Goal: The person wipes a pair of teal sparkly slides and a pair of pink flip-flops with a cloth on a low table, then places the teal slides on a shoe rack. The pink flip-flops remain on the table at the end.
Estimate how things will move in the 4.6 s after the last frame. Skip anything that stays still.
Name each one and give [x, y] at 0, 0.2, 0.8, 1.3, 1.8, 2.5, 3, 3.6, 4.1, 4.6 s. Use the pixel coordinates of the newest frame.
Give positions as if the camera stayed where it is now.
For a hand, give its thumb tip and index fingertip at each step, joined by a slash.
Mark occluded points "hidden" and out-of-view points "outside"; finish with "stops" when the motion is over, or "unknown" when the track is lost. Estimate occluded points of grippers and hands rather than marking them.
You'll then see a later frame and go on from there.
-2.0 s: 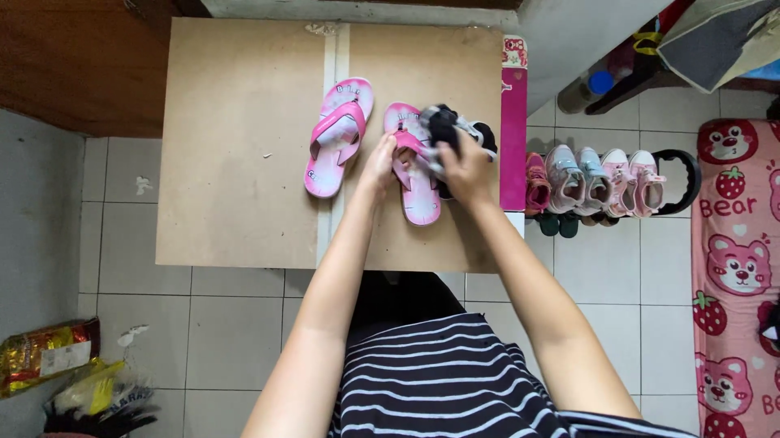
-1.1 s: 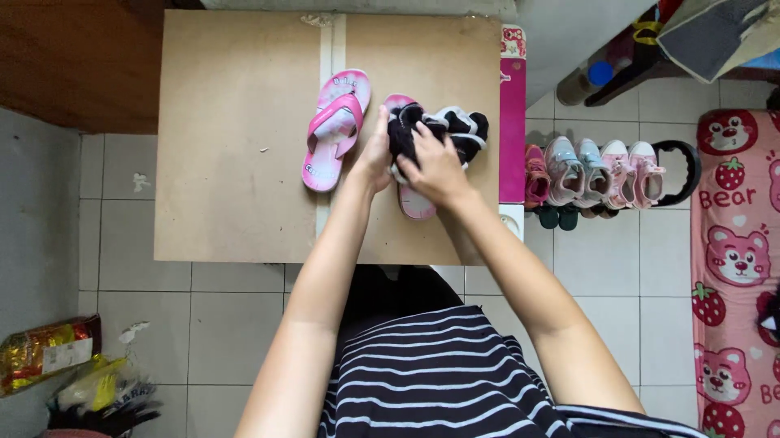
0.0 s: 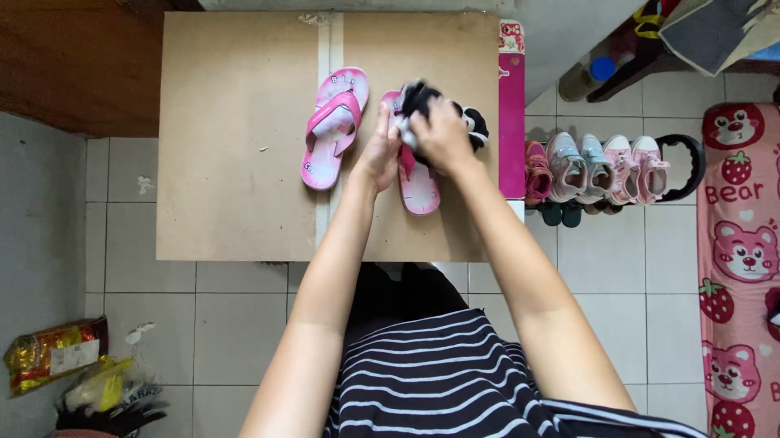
pink flip-flop: [334, 128] [334, 128] [334, 128] [334, 128] [334, 128] [349, 153] [339, 157] [334, 148] [340, 149] [332, 144]
pink flip-flop: [412, 153] [411, 153] [410, 153] [410, 151] [414, 134] [405, 119] stops
black cloth with white trim: [440, 122] [439, 127] [440, 124] [454, 157] [506, 149] [469, 163] [409, 191] [382, 159] [391, 184] [378, 166]
left hand: [385, 96]/[417, 106] [384, 98]/[407, 106] [390, 101]/[409, 102] [398, 101]/[409, 109] [393, 115]/[392, 114] [334, 149]/[327, 129] [335, 162]/[314, 125] [333, 155]/[319, 130] [329, 158]/[319, 133] [327, 159]/[320, 134]
right hand: [414, 114]/[422, 103] [407, 157]/[409, 137] [404, 137]/[412, 123] [464, 173]/[461, 180] [536, 140]/[533, 143] [488, 156]/[489, 161] [377, 238]/[370, 209] [325, 208]/[335, 161] [359, 245]/[360, 203] [331, 216]/[344, 180]

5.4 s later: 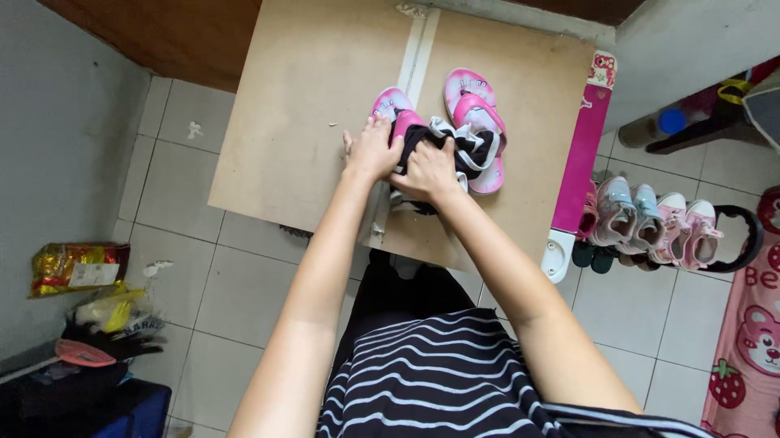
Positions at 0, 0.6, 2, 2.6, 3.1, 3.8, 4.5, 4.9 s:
pink flip-flop: [402, 127] [406, 130] [407, 134] [385, 141] [393, 136] [393, 138] stops
black cloth with white trim: [444, 161] [446, 173] [485, 177] [438, 137] [438, 164] [439, 165] [442, 165] [485, 169]
left hand: [400, 139]/[390, 119] [399, 139]/[391, 119] [430, 128]/[411, 113] [379, 122]/[388, 123] [360, 130]/[387, 126] [360, 130]/[385, 125] [383, 131]/[392, 128] [416, 141]/[409, 132]
right hand: [386, 177]/[407, 158] [410, 202]/[412, 175] [493, 164]/[483, 172] [398, 136]/[412, 129] [403, 192]/[409, 192] [405, 201]/[411, 199] [413, 192]/[418, 192] [516, 151]/[505, 155]

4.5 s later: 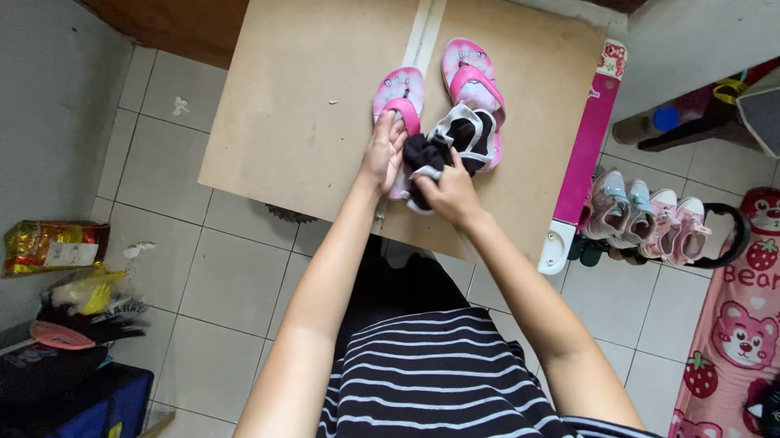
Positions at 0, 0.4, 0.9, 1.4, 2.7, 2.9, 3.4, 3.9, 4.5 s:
pink flip-flop: [399, 125] [395, 126] [369, 126] [367, 126] [372, 128] stops
black cloth with white trim: [446, 151] [491, 156] [438, 149] [422, 143] [426, 138] [435, 138] [434, 145] [460, 151] [435, 144]
left hand: [385, 113]/[394, 111] [420, 125]/[412, 116] [392, 161]/[389, 158] [386, 158]/[382, 165] [399, 162]/[390, 162] [401, 160]/[391, 160] [395, 160]/[388, 160] [401, 143]/[394, 143] [403, 128]/[397, 124]
right hand: [415, 179]/[419, 178] [524, 139]/[512, 143] [394, 169]/[399, 170] [389, 156]/[393, 162] [394, 162]/[407, 144] [406, 168]/[410, 144] [396, 171]/[404, 138] [443, 185]/[449, 180] [378, 172]/[396, 168]

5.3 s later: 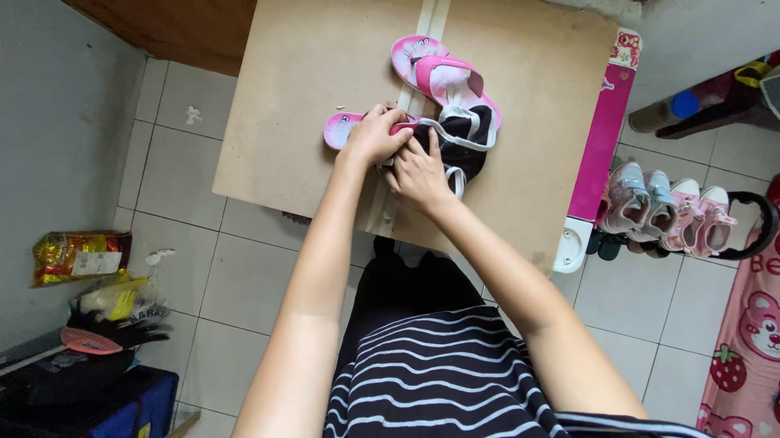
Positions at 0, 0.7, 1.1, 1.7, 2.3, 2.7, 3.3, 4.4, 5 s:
pink flip-flop: [381, 135] [387, 134] [389, 134] [390, 137] [389, 136] [392, 143] [377, 113] [375, 97] [377, 90]
pink flip-flop: [447, 84] [447, 84] [447, 84] [447, 84] [447, 84] [447, 84] [447, 84] [446, 78] [431, 81]
black cloth with white trim: [451, 147] [464, 148] [467, 156] [470, 160] [469, 156] [493, 168] [568, 129] [553, 119] [553, 119]
left hand: [409, 132]/[406, 125] [409, 138]/[406, 127] [412, 138]/[407, 128] [412, 141]/[406, 139] [409, 135]/[404, 132] [413, 138]/[409, 133] [394, 108]/[383, 105] [387, 93]/[370, 70] [392, 87]/[373, 61]
right hand: [385, 174]/[393, 153] [421, 153]/[438, 143] [436, 191]/[441, 168] [437, 200]/[449, 179] [441, 183]/[454, 173] [498, 175]/[509, 170] [546, 109]/[573, 108] [475, 71]/[483, 58] [460, 83]/[462, 78]

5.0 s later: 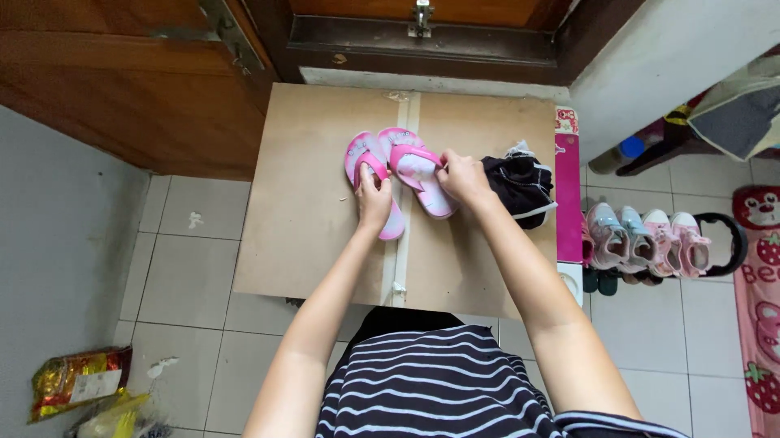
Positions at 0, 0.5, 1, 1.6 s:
pink flip-flop: [373, 185] [387, 157] [440, 166] [548, 212]
pink flip-flop: [417, 172] [431, 160] [489, 167] [610, 217]
left hand: [386, 181]/[366, 163] [402, 170]/[382, 147] [455, 184]/[435, 159] [563, 236]/[545, 202]
right hand: [441, 171]/[442, 166] [453, 180]/[457, 172] [511, 197]/[518, 188] [635, 257]/[644, 249]

